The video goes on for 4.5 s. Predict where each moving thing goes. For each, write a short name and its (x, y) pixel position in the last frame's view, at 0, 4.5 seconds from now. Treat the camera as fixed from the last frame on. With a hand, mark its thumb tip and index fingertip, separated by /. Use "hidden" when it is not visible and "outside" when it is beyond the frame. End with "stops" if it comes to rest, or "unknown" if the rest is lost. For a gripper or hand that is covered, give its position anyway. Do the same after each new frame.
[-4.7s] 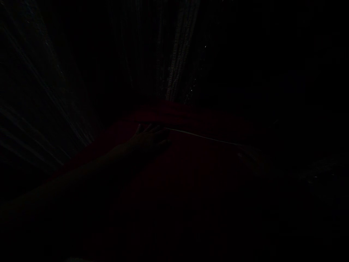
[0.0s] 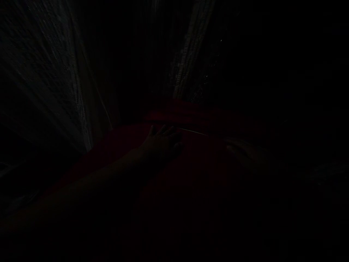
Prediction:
left hand: (183, 144)/(182, 134) (175, 142)/(174, 129)
right hand: (230, 148)/(226, 142) (216, 156)/(212, 144)

